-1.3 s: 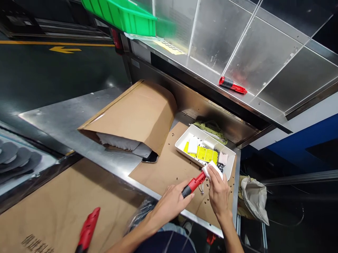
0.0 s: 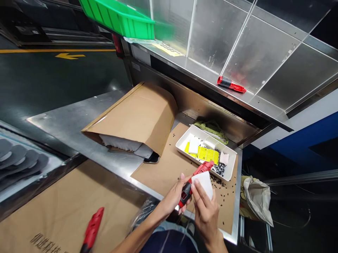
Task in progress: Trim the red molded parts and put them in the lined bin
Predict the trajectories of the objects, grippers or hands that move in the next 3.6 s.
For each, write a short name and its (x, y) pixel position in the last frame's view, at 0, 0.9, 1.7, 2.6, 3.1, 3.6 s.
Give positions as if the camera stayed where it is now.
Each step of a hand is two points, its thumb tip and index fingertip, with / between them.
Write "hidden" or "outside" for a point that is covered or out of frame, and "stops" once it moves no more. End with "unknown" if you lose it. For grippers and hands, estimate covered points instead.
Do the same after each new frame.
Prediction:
red molded part with black grip: (194, 181) (189, 188) (193, 182) (177, 189) stops
white wiping pad: (203, 184) (209, 175) (218, 181) (190, 182) (190, 181) (192, 178)
left hand: (188, 170)/(197, 176) (191, 178)/(187, 197) (183, 176)/(191, 175) (177, 195)/(174, 195) stops
right hand: (206, 191)/(201, 177) (210, 187)/(204, 174) (216, 196)/(215, 180) (186, 186)/(181, 184) (186, 184)/(181, 187) (188, 182)/(184, 186)

